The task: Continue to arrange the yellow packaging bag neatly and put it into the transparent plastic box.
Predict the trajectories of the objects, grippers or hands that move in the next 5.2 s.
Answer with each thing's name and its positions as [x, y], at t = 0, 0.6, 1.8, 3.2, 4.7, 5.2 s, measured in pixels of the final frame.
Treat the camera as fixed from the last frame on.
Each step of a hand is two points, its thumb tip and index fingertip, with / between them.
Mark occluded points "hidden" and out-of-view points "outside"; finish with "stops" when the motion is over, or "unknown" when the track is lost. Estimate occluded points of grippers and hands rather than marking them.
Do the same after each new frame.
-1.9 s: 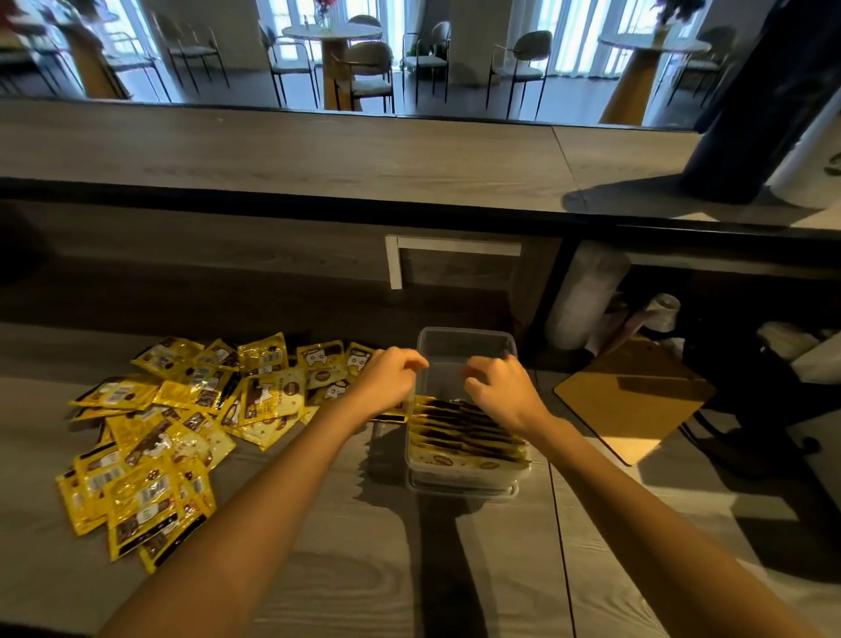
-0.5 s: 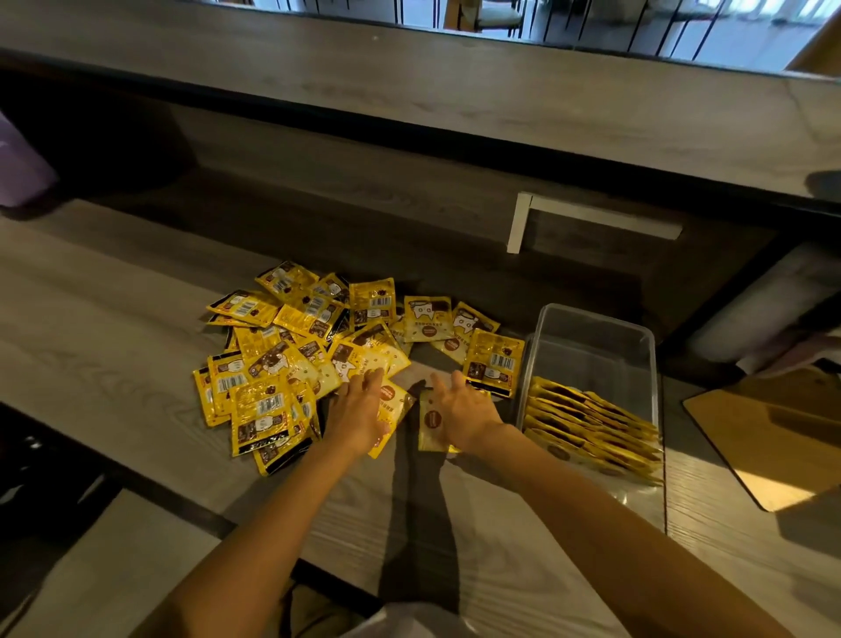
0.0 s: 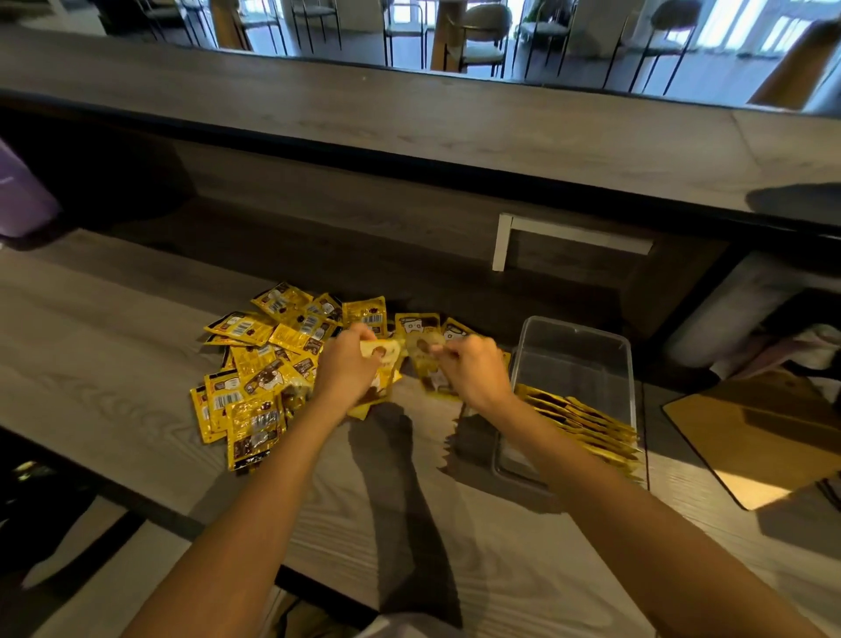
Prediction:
yellow packaging bag: [378, 366] [574, 330] [567, 398] hidden hidden hidden
yellow packaging bag: [427, 353] [607, 331] [582, 396] hidden hidden hidden
yellow packaging bag: [374, 361] [374, 361] [374, 361] hidden [384, 372] [499, 294]
yellow packaging bag: [488, 374] [488, 374] [488, 374] [488, 374] [441, 376] [565, 303]
left hand: [380, 347]/[374, 338] [551, 321]/[560, 316] [542, 380]/[544, 399] [388, 364]/[389, 336] [373, 367]/[368, 347] [488, 290]/[489, 275]
right hand: [435, 347]/[438, 358] [630, 313]/[628, 328] [604, 397]/[587, 400] [437, 384]/[441, 337] [451, 385]/[451, 363] [562, 322]/[580, 297]

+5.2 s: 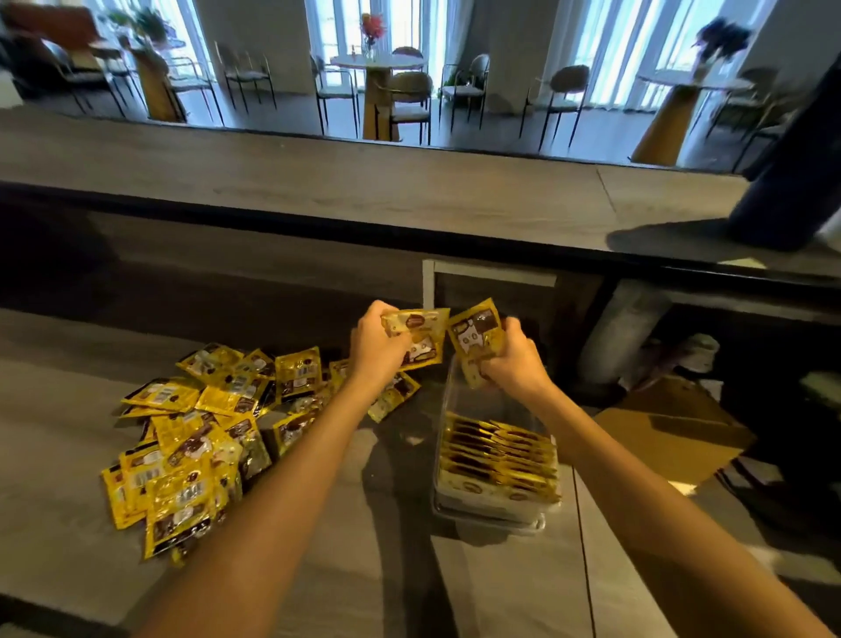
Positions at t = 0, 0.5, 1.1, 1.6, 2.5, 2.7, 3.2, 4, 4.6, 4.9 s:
yellow packaging bag: [418, 337] [500, 393] [484, 417] [487, 415] hidden hidden hidden hidden hidden hidden
yellow packaging bag: [477, 339] [535, 384] [512, 409] [518, 413] hidden hidden hidden hidden hidden hidden
yellow packaging bag: [297, 429] [297, 429] [297, 429] [297, 429] [297, 429] [297, 429] [299, 432] [310, 455] [328, 370] [421, 330]
yellow packaging bag: [393, 395] [393, 395] [393, 395] [393, 395] [393, 395] [393, 395] [388, 388] [364, 466] [395, 374] [483, 340]
left hand: [406, 335]/[405, 320] [479, 387]/[487, 377] [475, 406]/[485, 415] [471, 411]/[484, 420] [453, 378]/[465, 359] [368, 361]/[376, 346] [310, 474]/[323, 437] [319, 464]/[317, 419] [327, 354]/[320, 347] [413, 326]/[410, 326]
right hand: [476, 357]/[491, 332] [543, 372]/[538, 369] [515, 410]/[509, 414] [523, 420]/[508, 424] [507, 411]/[491, 397] [436, 399]/[421, 382] [374, 451]/[371, 415] [378, 458]/[367, 419] [411, 377]/[396, 330] [505, 336]/[499, 319]

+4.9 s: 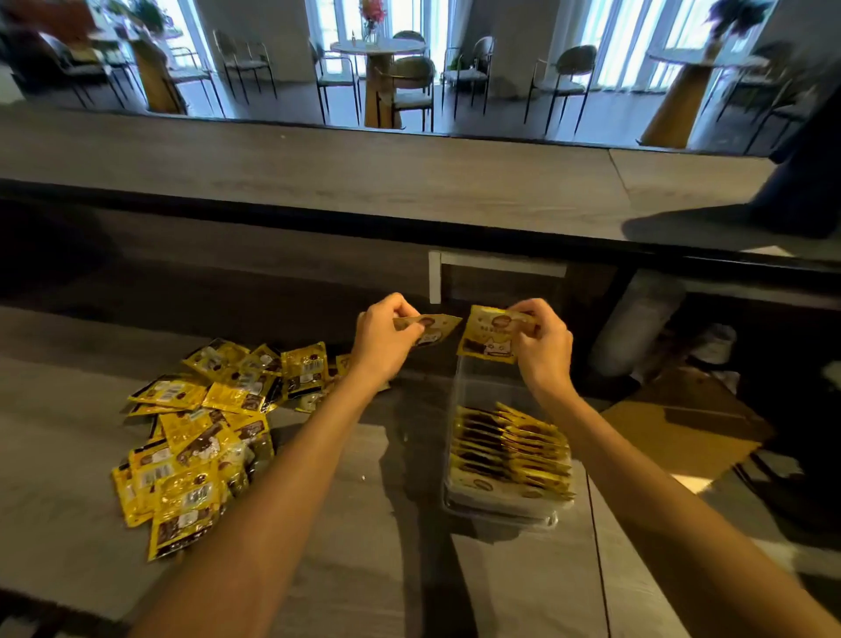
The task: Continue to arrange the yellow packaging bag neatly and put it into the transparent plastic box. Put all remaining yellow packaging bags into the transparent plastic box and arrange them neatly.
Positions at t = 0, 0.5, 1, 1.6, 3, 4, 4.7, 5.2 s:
yellow packaging bag: [431, 328] [507, 389] [516, 407] [508, 401] hidden hidden hidden hidden
yellow packaging bag: [493, 334] [533, 385] [520, 404] [524, 407] hidden hidden hidden hidden
yellow packaging bag: hidden hidden hidden hidden hidden [324, 430] [293, 434] [315, 381]
yellow packaging bag: hidden hidden hidden hidden hidden hidden [350, 445] [374, 382]
left hand: [421, 321]/[418, 321] [484, 380]/[488, 372] [494, 411]/[496, 405] [479, 405]/[484, 414] [328, 385]/[337, 372] [346, 458]/[339, 414] [276, 446]/[264, 416] [302, 383]/[296, 379]
right hand: [516, 330]/[510, 312] [551, 390]/[542, 364] [532, 413]/[519, 400] [531, 412]/[515, 392] [385, 410]/[377, 387] [374, 454]/[376, 426] [346, 485]/[330, 456] [379, 350]/[373, 374]

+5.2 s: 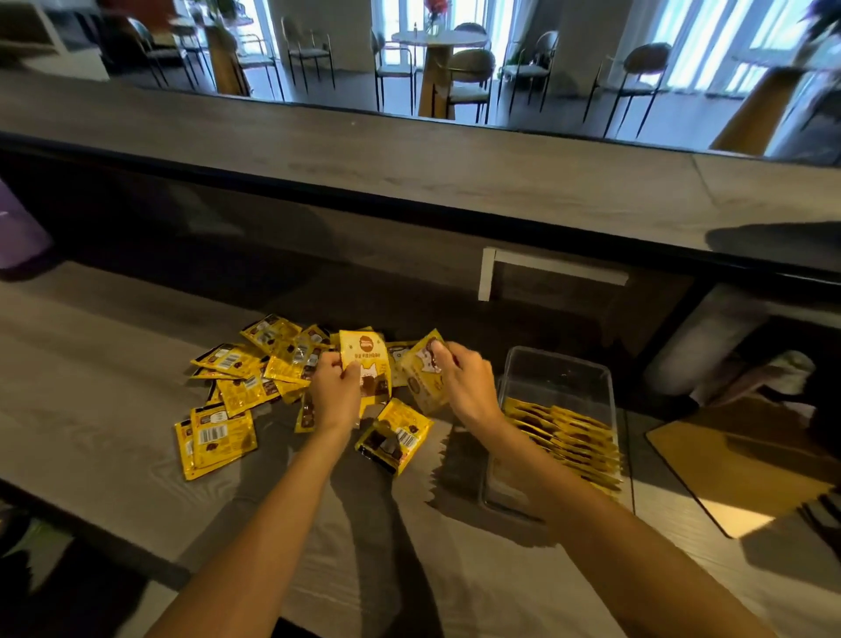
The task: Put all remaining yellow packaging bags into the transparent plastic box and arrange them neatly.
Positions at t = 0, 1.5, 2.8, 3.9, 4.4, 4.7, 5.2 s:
yellow packaging bag: [365, 364] [557, 384] [541, 404] hidden hidden hidden hidden
yellow packaging bag: [426, 371] [585, 360] [568, 408] hidden hidden hidden hidden
yellow packaging bag: [309, 413] [309, 413] [309, 413] [309, 413] [331, 409] [358, 414] [372, 400]
yellow packaging bag: [396, 435] [396, 435] [396, 435] [396, 435] [394, 428] [406, 436] [416, 401]
left hand: [353, 365]/[348, 360] [556, 376]/[553, 336] [529, 394]/[536, 405] [482, 353]/[492, 340] [355, 428]/[335, 396] [357, 442]/[344, 391] [375, 403]/[364, 389]
right hand: [434, 340]/[425, 364] [594, 383]/[600, 370] [591, 411]/[573, 405] [538, 378]/[529, 362] [389, 472]/[380, 432] [395, 476]/[404, 425] [423, 415]/[422, 401]

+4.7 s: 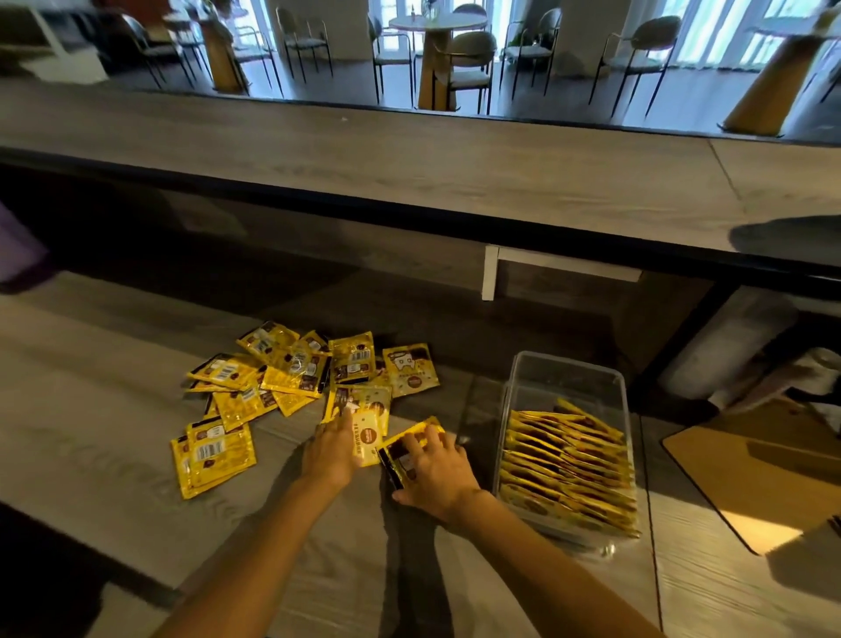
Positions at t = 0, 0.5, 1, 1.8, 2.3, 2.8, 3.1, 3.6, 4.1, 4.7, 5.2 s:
yellow packaging bag: [360, 424] [374, 411] [478, 322] [557, 369] [557, 392] [555, 392] [559, 394] [565, 404] hidden hidden hidden
yellow packaging bag: [409, 450] [418, 417] [567, 346] [690, 372] [650, 355] [663, 369] [658, 390] [644, 407] hidden hidden hidden
yellow packaging bag: [364, 393] [364, 393] [364, 393] [364, 393] [364, 393] [364, 393] [364, 393] [364, 393] [364, 393] [372, 403] [374, 413]
left hand: [358, 455]/[344, 402] [375, 416]/[364, 400] [475, 313]/[470, 310] [538, 359]/[538, 347] [542, 389]/[541, 354] [535, 391]/[536, 371] [533, 396]/[548, 392] [537, 400]/[558, 405] [537, 381]/[546, 382] [364, 402]/[355, 374] [381, 422]/[361, 388]
right hand: [397, 492]/[407, 437] [425, 428]/[424, 412] [552, 326]/[546, 323] [675, 365]/[666, 360] [607, 377]/[593, 358] [596, 373]/[590, 369] [587, 397]/[591, 395] [602, 412]/[587, 410] [584, 397]/[571, 386] [401, 442]/[394, 394] [416, 428]/[414, 395]

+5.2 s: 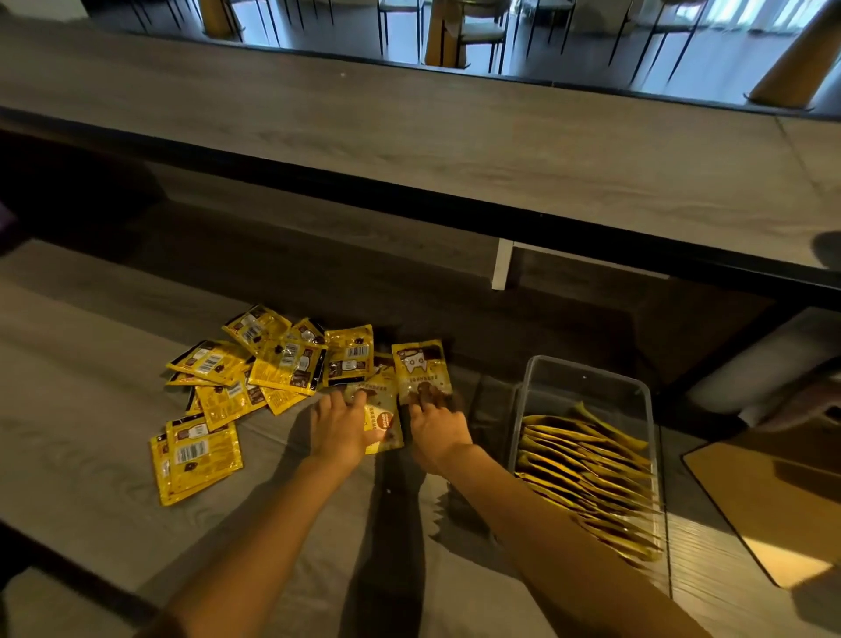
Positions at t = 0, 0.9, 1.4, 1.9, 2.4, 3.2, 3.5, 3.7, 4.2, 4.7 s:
yellow packaging bag: [372, 420] [381, 384] [429, 326] [600, 351] [588, 392] [588, 418] [585, 418] [594, 422] [589, 419] hidden
yellow packaging bag: [422, 371] [453, 425] [485, 339] [648, 375] [661, 379] [601, 417] [599, 418] [600, 420] [603, 419] hidden
left hand: [379, 425]/[357, 386] [374, 381]/[370, 374] [420, 307]/[415, 298] [555, 341]/[564, 315] [553, 373]/[562, 361] [558, 418]/[556, 425] [549, 409]/[544, 413] [556, 407]/[553, 429] [557, 416]/[559, 428] [440, 365]/[449, 351]
right hand: [418, 434]/[415, 395] [443, 438]/[445, 402] [485, 322]/[480, 315] [678, 362]/[676, 348] [707, 394]/[704, 370] [623, 425]/[598, 418] [623, 434]/[590, 413] [625, 425]/[594, 413] [617, 435]/[600, 418] [494, 409]/[490, 376]

